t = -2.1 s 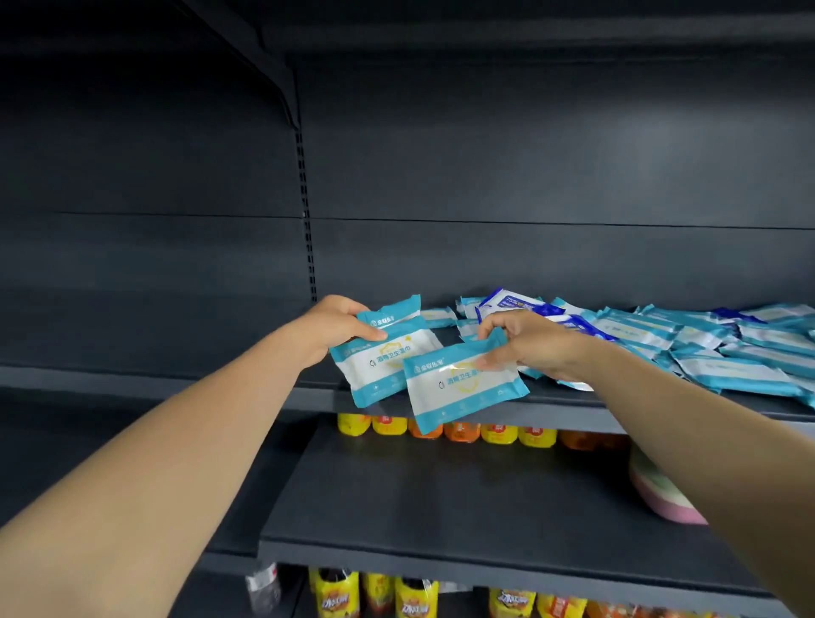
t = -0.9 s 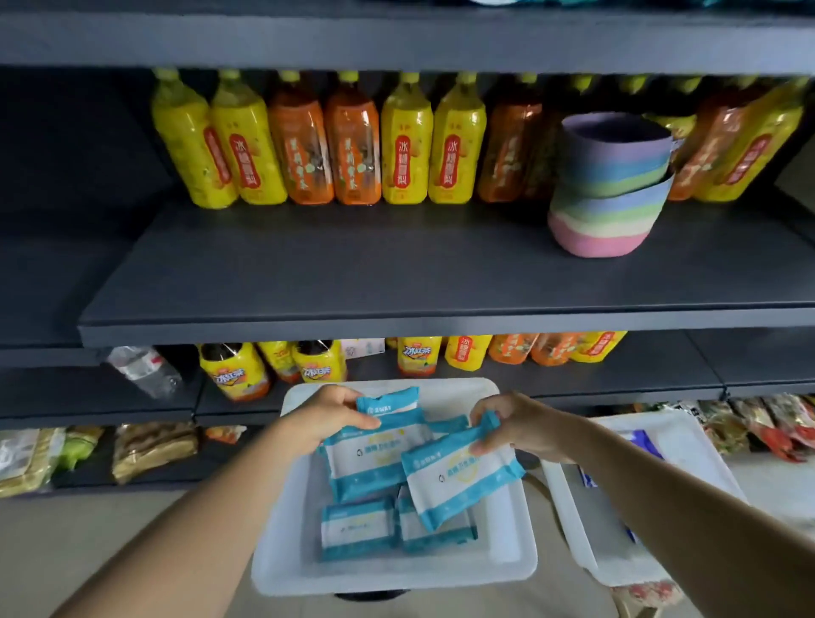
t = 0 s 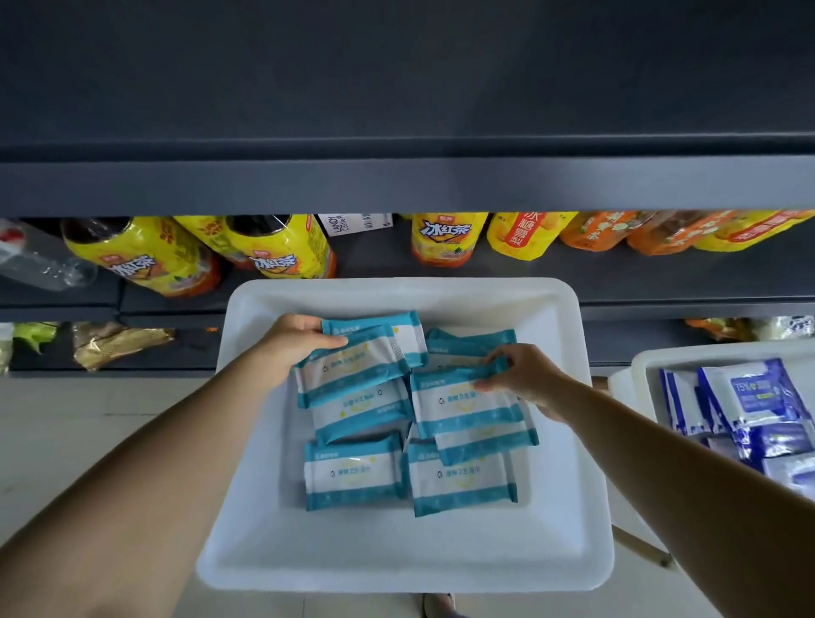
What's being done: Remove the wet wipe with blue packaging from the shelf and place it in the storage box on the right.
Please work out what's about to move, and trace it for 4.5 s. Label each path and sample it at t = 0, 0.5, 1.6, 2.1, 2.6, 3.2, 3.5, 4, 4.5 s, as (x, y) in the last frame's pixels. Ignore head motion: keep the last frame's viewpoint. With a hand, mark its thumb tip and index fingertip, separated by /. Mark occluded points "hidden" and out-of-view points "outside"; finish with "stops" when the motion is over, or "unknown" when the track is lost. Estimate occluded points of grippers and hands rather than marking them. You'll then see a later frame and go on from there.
teal wet wipe packs: (359, 357) (349, 352) (342, 338) stops
teal wet wipe packs: (463, 399) (462, 378) stops
left hand: (347, 345)/(345, 339) (336, 336)/(317, 319) unknown
right hand: (476, 392)/(484, 374) (479, 366)/(493, 339) unknown

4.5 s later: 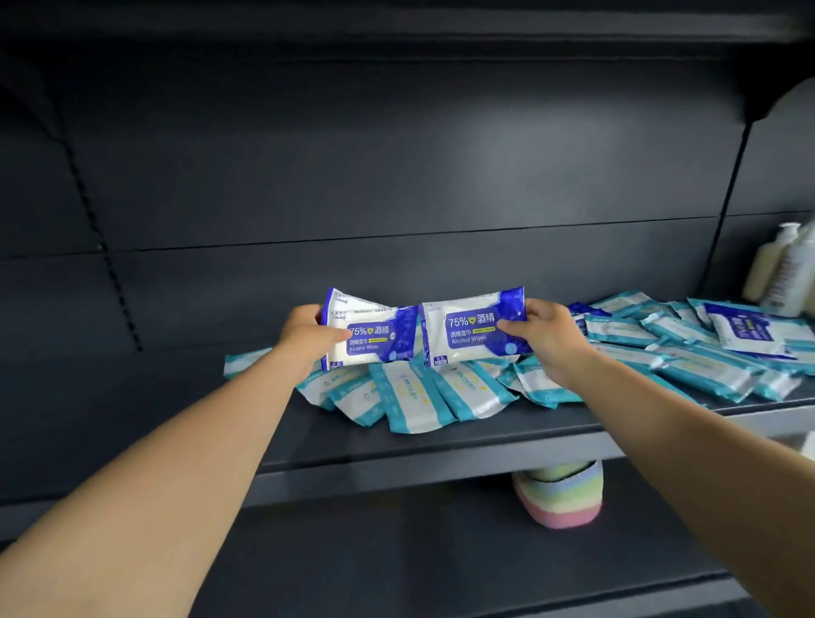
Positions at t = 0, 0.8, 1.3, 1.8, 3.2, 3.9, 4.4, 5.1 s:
dark blue alcohol wipe packs: (369, 331) outside outside outside outside stops
dark blue alcohol wipe pack: (474, 327) outside outside outside outside stops
left hand: (350, 334)/(346, 319) outside/(619, 591) outside outside outside outside (278, 423)/(256, 381) (334, 381)/(306, 354)
right hand: (497, 327)/(498, 317) outside outside outside outside outside/(498, 515) (406, 421)/(405, 367) (392, 396)/(397, 347)

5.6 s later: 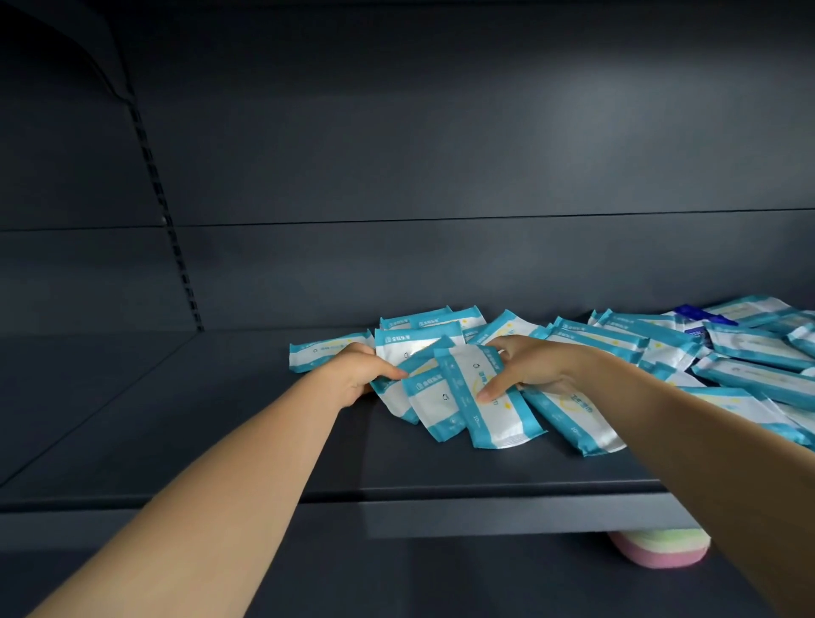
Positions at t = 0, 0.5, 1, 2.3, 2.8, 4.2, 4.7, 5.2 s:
teal wet wipe packs: (410, 367) (410, 369) (373, 452) outside outside outside stops
teal wet wipe packs: (479, 396) (486, 381) (494, 489) outside outside outside stops
left hand: (405, 380)/(405, 363) (400, 373)/(395, 360) (350, 461)/(341, 431) outside outside outside/(246, 530) (302, 388)/(282, 356) (327, 359)/(310, 337)
right hand: (482, 405)/(474, 366) (485, 397)/(488, 361) (493, 521)/(487, 470) outside outside outside/(480, 522) (454, 381)/(454, 340) (452, 331)/(463, 301)

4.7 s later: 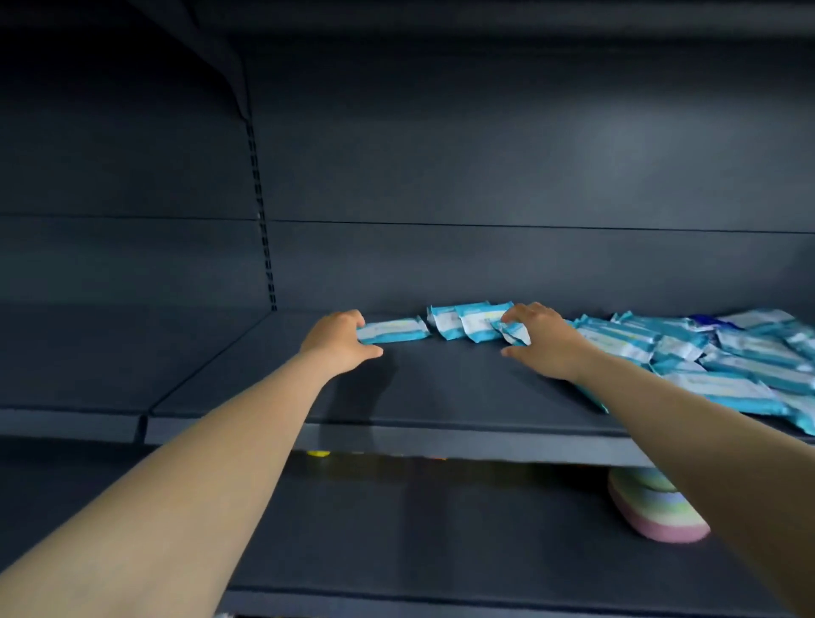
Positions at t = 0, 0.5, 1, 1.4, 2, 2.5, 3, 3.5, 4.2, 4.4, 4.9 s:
teal wet wipe pack: (392, 331) (395, 332) (396, 333) (395, 331) (387, 321) (386, 354) (426, 547) outside outside outside outside
teal wet wipe packs: (471, 320) (472, 321) (465, 323) (457, 321) (451, 311) (476, 352) (567, 563) outside outside outside outside
left hand: (381, 347)/(364, 323) (385, 336)/(369, 319) (387, 337)/(382, 328) (386, 336)/(382, 329) (385, 327)/(382, 316) (385, 363)/(377, 344) (424, 565)/(410, 518) outside outside outside outside
right hand: (501, 350)/(501, 319) (493, 319)/(502, 296) (477, 319)/(492, 297) (455, 322)/(473, 307) (454, 316)/(458, 301) (480, 355)/(477, 336) (571, 562)/(562, 524) outside outside outside outside

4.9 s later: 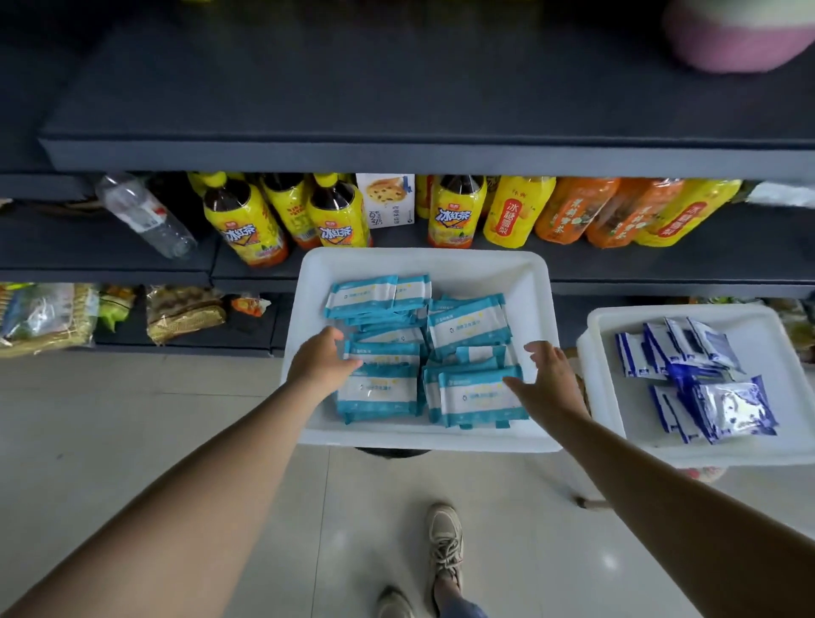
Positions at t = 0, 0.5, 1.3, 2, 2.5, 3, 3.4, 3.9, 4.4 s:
teal wet wipe packs: outside outside outside outside outside hidden hidden outside (350, 293)
teal wet wipe packs: outside outside outside outside outside hidden hidden outside (458, 349)
left hand: (360, 356)/(341, 335) (338, 145)/(316, 73) unknown
right hand: (508, 371)/(522, 341) (678, 167)/(720, 47) unknown

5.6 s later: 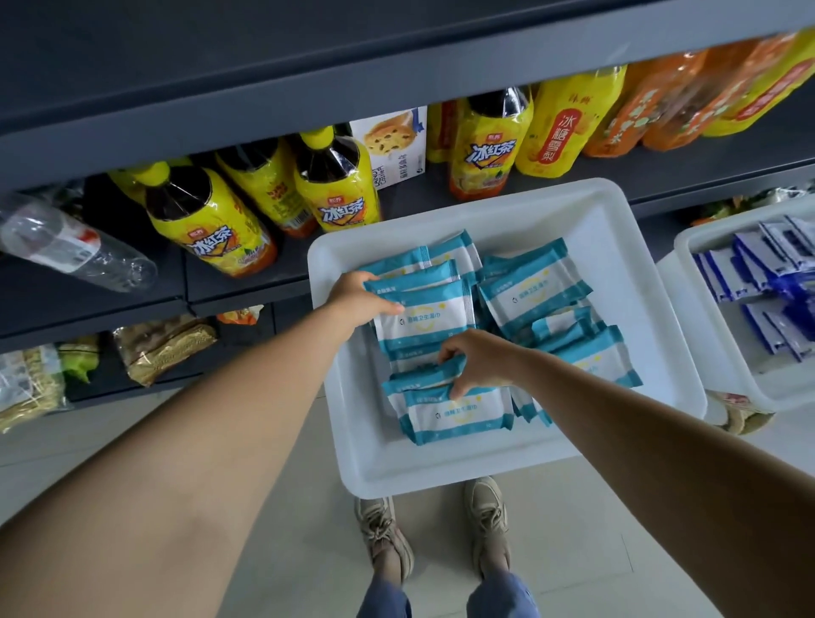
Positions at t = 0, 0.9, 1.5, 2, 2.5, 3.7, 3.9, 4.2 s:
teal wet wipe packs: (423, 310) (441, 357) (441, 357) hidden hidden hidden hidden hidden
teal wet wipe packs: (452, 404) (459, 421) (459, 421) hidden hidden hidden hidden hidden
left hand: (404, 312)/(389, 289) (404, 262)/(376, 177) unknown
right hand: (450, 398)/(439, 364) (672, 270)/(635, 133) unknown

